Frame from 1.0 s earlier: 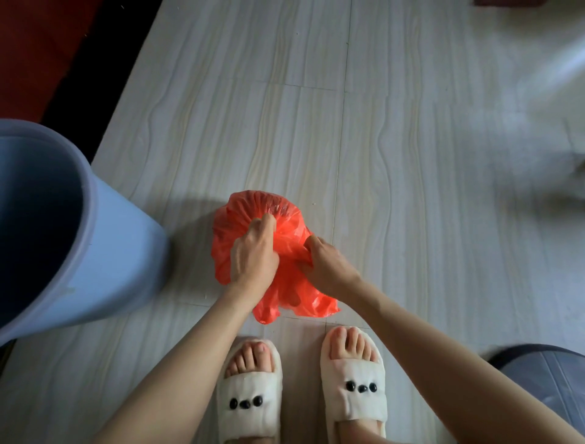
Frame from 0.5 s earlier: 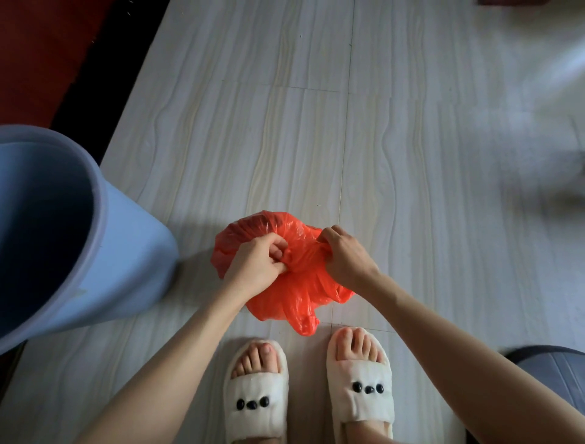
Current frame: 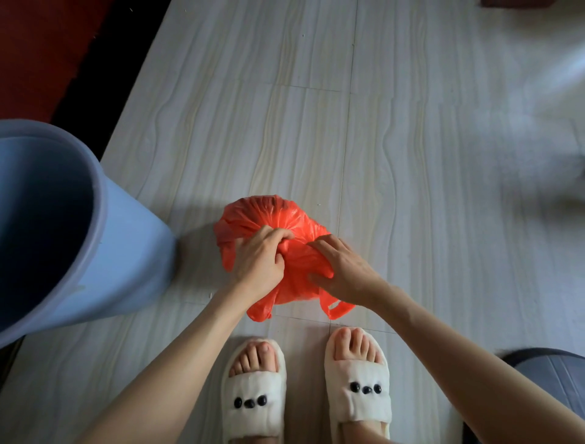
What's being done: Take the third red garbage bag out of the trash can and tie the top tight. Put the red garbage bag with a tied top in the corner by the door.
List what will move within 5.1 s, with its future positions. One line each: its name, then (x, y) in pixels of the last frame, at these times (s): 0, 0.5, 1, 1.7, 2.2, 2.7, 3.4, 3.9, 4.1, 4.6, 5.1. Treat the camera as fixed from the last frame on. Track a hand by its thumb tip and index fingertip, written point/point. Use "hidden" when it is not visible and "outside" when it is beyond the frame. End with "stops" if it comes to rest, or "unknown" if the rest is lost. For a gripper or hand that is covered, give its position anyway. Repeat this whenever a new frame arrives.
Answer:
red plastic garbage bag: (279, 249) (277, 249) (289, 271) (288, 259) (285, 258) (285, 261) (283, 242) hidden hidden hidden hidden
left hand: (276, 254)/(294, 233) (260, 247)/(271, 230) (283, 276)/(293, 254) (273, 260)/(285, 240) (275, 252)/(275, 247) (259, 253)/(252, 261) (258, 230)/(259, 225) unknown
right hand: (311, 275)/(307, 243) (316, 258)/(304, 248) (338, 254)/(322, 244) (300, 287)/(311, 248) (313, 254)/(314, 249) (362, 246)/(353, 248) (302, 248)/(291, 229) unknown

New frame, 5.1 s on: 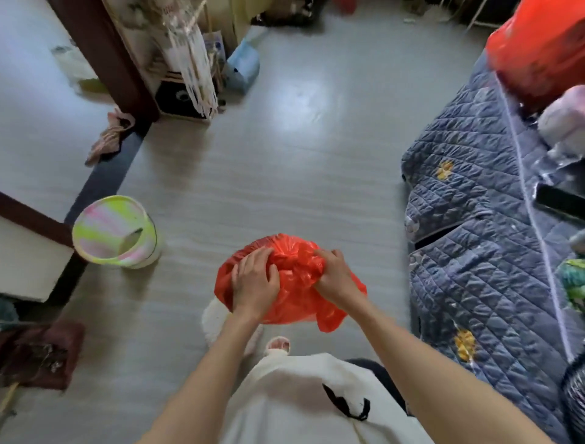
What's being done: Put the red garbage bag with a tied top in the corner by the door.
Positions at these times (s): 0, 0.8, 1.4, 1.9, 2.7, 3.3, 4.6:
red plastic garbage bag: (287, 278) (389, 61) outside outside outside outside outside
left hand: (272, 266)/(271, 247) (385, 45)/(382, 47) outside outside outside outside outside
right hand: (308, 271)/(304, 259) (402, 57)/(402, 61) outside outside outside outside outside

